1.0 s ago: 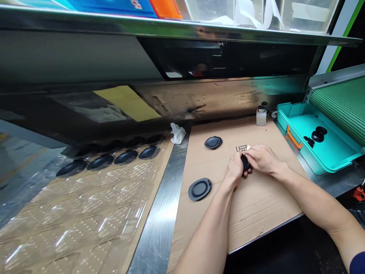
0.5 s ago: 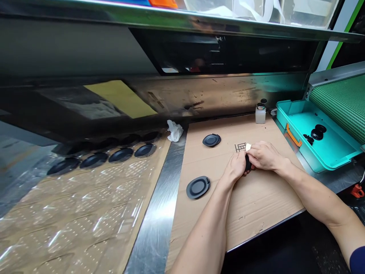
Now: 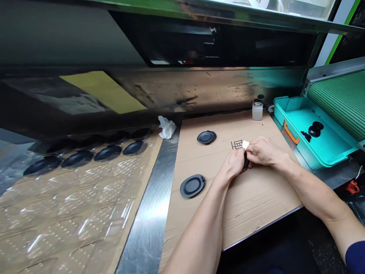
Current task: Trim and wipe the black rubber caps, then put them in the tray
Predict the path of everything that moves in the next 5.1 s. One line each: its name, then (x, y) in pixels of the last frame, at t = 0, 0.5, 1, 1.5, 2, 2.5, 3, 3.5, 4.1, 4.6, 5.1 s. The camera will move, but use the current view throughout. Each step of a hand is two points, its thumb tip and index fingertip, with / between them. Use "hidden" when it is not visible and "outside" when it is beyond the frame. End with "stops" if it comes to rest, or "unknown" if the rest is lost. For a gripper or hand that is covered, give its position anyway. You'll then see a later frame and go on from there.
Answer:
black rubber cap: (246, 160) (246, 159) (228, 152) (229, 150) (231, 145) (231, 141) (241, 148) (224, 144) (207, 139) (227, 173) (245, 204)
small stack of black rubber caps: (206, 137) (206, 137) (206, 137) (206, 137) (206, 137) (206, 137) (206, 137) (206, 137) (209, 140) (228, 174) (245, 205)
cream wedge sponge: (246, 145) (246, 144) (252, 148) (248, 148) (229, 153) (246, 143) (246, 145) (247, 146) (244, 148) (246, 146) (249, 146)
orange air blow gun: (352, 187) (352, 187) (352, 187) (352, 187) (352, 187) (352, 187) (352, 187) (352, 187) (352, 187) (352, 187) (345, 188)
left hand: (245, 151)/(250, 162) (246, 151)/(251, 164) (227, 147)/(238, 142) (222, 145)/(238, 142) (226, 143)/(235, 140) (236, 142)/(230, 137) (253, 150)/(226, 130) (236, 145)/(236, 150) (216, 146)/(205, 130) unknown
right hand: (249, 153)/(250, 156) (251, 154)/(252, 158) (260, 139)/(259, 141) (250, 145)/(250, 137) (231, 161)/(226, 156) (245, 151)/(243, 147) (248, 153)/(244, 148) (244, 151)/(243, 146) (243, 153)/(241, 149) (242, 157)/(242, 150) (340, 193)/(346, 190)

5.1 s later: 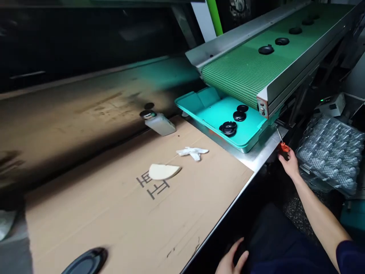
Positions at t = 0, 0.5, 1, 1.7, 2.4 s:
black rubber cap: (198, 222) (234, 229) (231, 234) (230, 232) (233, 234)
small stack of black rubber caps: (198, 224) (234, 232) (231, 236) (230, 234) (233, 237)
orange air blow gun: (285, 148) (289, 205) (257, 241) (254, 244) (257, 246)
right hand: (280, 155)/(287, 149) (286, 207)/(287, 202) (259, 242)/(270, 238) (257, 243)/(269, 239) (259, 248)/(271, 245)

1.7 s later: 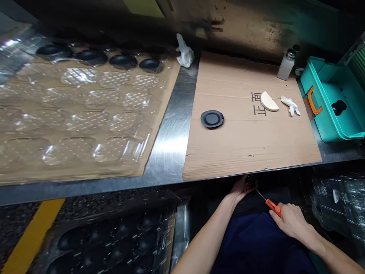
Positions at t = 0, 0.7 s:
left hand: (248, 171)/(250, 175) (253, 177)/(252, 177)

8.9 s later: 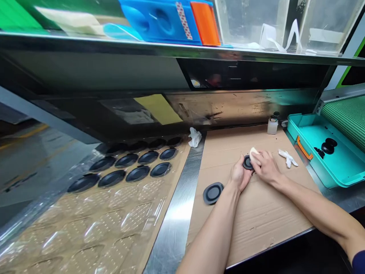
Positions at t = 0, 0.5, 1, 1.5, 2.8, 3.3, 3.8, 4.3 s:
cream wedge sponge: (254, 154) (253, 165) (253, 172) (256, 169) (255, 156) (248, 166) (267, 161) hidden
small twisted white cloth: (288, 158) (288, 158) (288, 158) (288, 158) (288, 158) (288, 158) (283, 154) (253, 162)
left hand: (243, 156)/(253, 155) (242, 156)/(252, 155) (244, 157)/(253, 157) (244, 157)/(253, 157) (245, 159)/(254, 156) (245, 159)/(254, 155) (235, 159)/(242, 151) (243, 154)/(257, 164)
right hand: (252, 166)/(248, 158) (250, 170)/(249, 162) (256, 168)/(250, 167) (255, 168)/(249, 167) (254, 161)/(253, 156) (251, 164)/(252, 157) (280, 154)/(280, 152) (255, 164)/(252, 161)

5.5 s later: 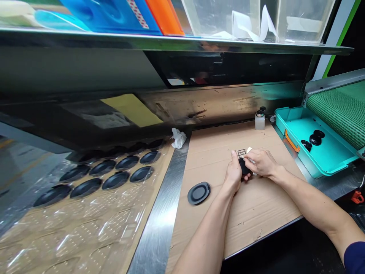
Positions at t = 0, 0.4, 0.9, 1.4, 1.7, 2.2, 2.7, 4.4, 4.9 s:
small twisted white cloth: (245, 158) (249, 165) (255, 173) (255, 171) (255, 170) (260, 168) (265, 148) hidden hidden
black rubber cap: (244, 167) (245, 168) (248, 166) (249, 167) (248, 168) (245, 166) (243, 161) (202, 193) (200, 193)
left hand: (234, 149)/(250, 164) (235, 149)/(250, 166) (239, 150)/(253, 167) (240, 151)/(253, 169) (238, 152)/(252, 168) (238, 152)/(248, 159) (254, 161)/(229, 143) (211, 195)/(210, 181) (313, 150)/(308, 142)
right hand: (246, 159)/(245, 160) (245, 159)/(246, 161) (248, 158)/(248, 161) (249, 160)/(248, 162) (248, 160)/(246, 162) (251, 155)/(249, 157) (263, 148)/(262, 147) (265, 146)/(264, 146) unknown

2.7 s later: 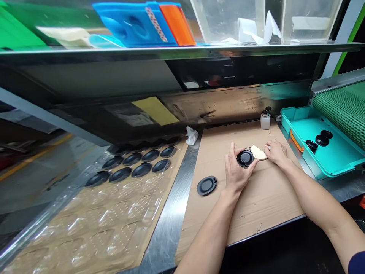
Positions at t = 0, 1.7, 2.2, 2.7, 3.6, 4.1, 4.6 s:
cream wedge sponge: (258, 153) (258, 153) (258, 153) (253, 153) (244, 154) (249, 148) (259, 144)
black rubber cap: (245, 158) (209, 186) stops
black rubber cap: hidden (305, 148) (301, 153) (271, 141) (242, 153) (244, 157) (261, 157)
left hand: (257, 160)/(233, 141) (217, 189)/(217, 176) (318, 151)/(314, 143) (285, 139)/(285, 135) (237, 154)/(239, 144) (233, 146)/(247, 150) (262, 161)/(259, 149)

